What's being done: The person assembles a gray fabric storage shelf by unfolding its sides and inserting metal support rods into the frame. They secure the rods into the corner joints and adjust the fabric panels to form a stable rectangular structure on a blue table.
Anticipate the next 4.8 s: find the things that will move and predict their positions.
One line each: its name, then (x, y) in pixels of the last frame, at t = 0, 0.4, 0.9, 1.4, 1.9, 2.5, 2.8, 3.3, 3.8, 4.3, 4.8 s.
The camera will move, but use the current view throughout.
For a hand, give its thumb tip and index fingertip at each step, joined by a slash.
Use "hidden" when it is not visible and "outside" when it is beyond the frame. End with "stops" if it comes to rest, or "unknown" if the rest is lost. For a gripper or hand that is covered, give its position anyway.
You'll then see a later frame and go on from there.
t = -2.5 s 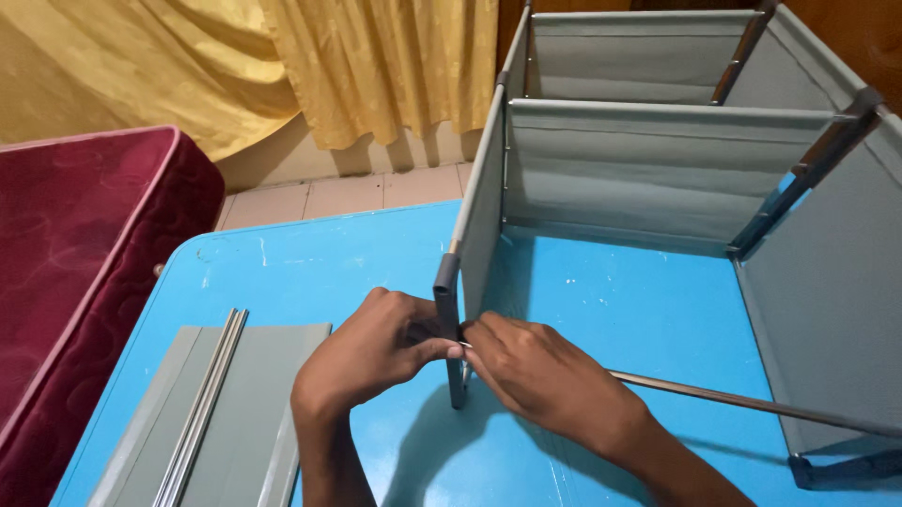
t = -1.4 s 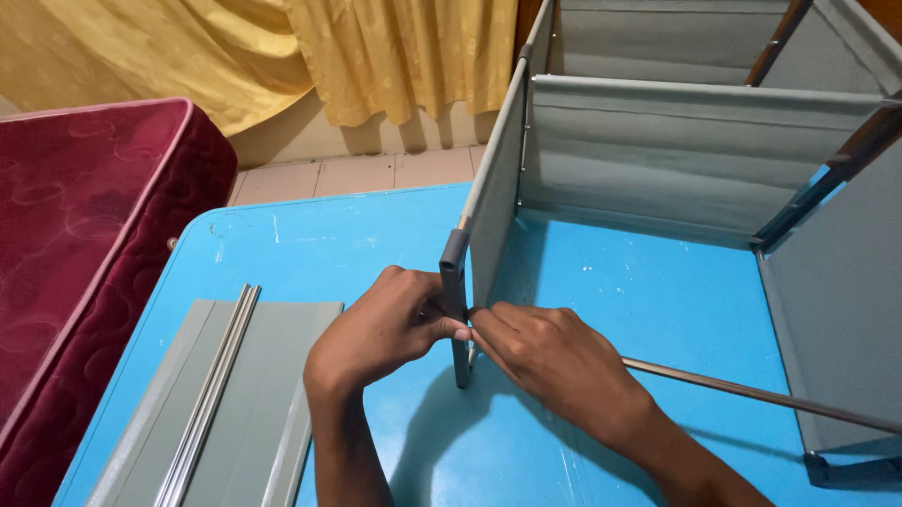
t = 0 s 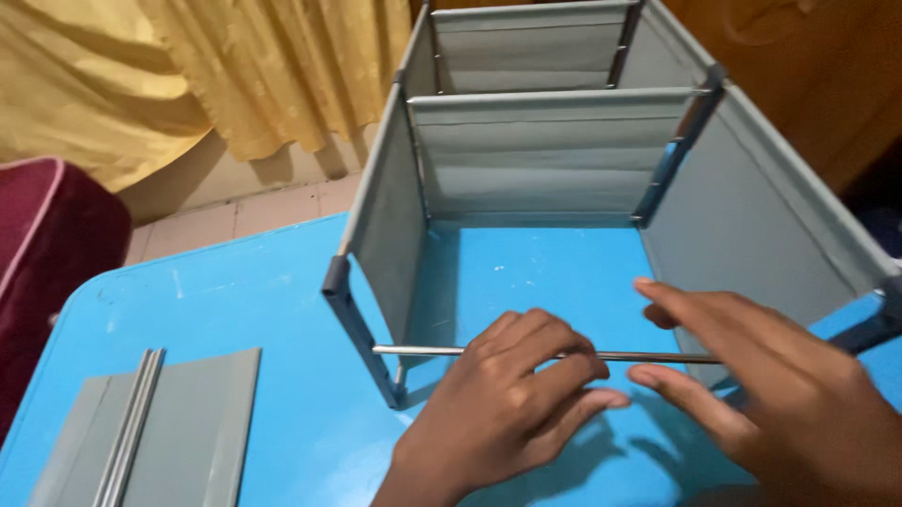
silver metal rod: (599, 356) (600, 358) (588, 371) (579, 377) (580, 395) (580, 396) (574, 382) (583, 379) (599, 367) (600, 365) (580, 374)
left hand: (620, 409)/(595, 380) (776, 386)/(750, 350) (829, 385)/(826, 370) (815, 393)/(795, 394) (834, 394)/(799, 397) (836, 392)/(798, 395) (798, 394)/(783, 393) (746, 397)/(758, 382) (698, 385)/(684, 373) (701, 379)/(677, 381) (714, 390)/(705, 382)
right hand: (649, 391)/(647, 294) outside (843, 379)/(840, 355) (842, 382)/(811, 365) (842, 385)/(808, 366) (839, 384)/(811, 369) (831, 387)/(801, 371) (850, 385)/(815, 374) (834, 380)/(800, 378) (844, 382)/(802, 387) (846, 383)/(803, 378)

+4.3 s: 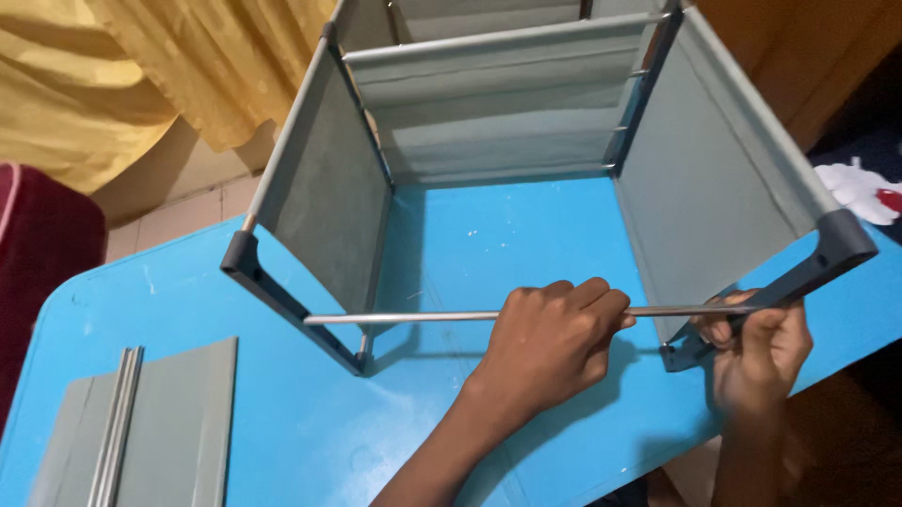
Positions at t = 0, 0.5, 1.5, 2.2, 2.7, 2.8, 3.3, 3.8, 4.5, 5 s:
silver metal rod: (528, 314) (512, 325) (520, 321) (517, 349) (514, 337) (512, 349) (509, 342) (514, 352) (504, 347) (528, 339)
left hand: (625, 318)/(602, 323) (641, 328)/(633, 321) (649, 322)/(613, 338) (671, 328)/(609, 355) (669, 333)/(613, 335) (675, 338)/(618, 349) (679, 331)/(620, 338) (674, 326)/(604, 351) (668, 323)/(606, 346) (631, 334)/(655, 305)
right hand: (773, 308)/(738, 317) (773, 309)/(737, 308) (780, 312)/(740, 312) (784, 307)/(738, 310) (786, 311)/(743, 310) (790, 311)/(746, 310) (789, 311)/(744, 308) (779, 306)/(735, 308) (775, 306)/(718, 303) (782, 308)/(722, 309)

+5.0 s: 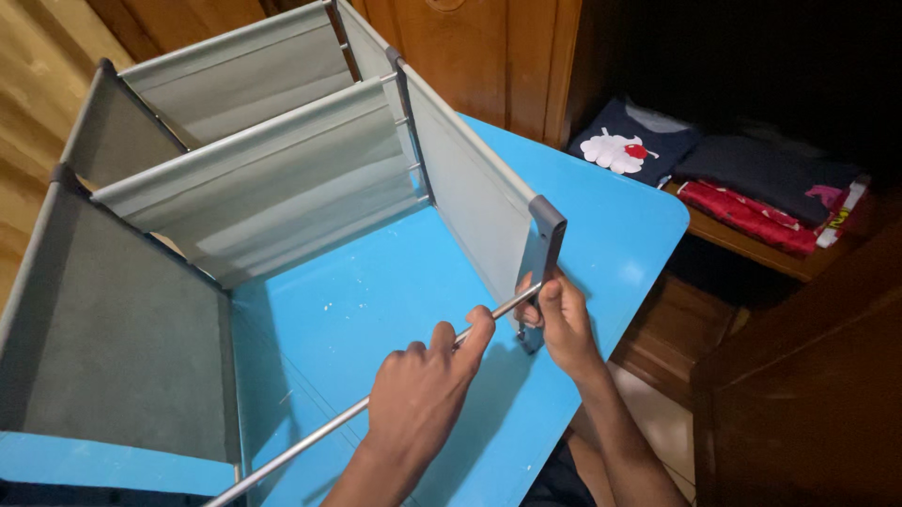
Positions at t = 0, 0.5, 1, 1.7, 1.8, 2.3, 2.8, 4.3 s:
silver metal rod: (374, 399) (355, 413) (346, 407) (341, 415) (341, 411) (345, 401) (342, 404) (353, 419)
left hand: (461, 351)/(469, 318) (485, 323)/(474, 345) (491, 324)/(475, 356) (490, 333)/(464, 347) (489, 321)/(469, 351) (498, 318)/(485, 336) (483, 341)/(478, 317) (511, 316)/(497, 335)

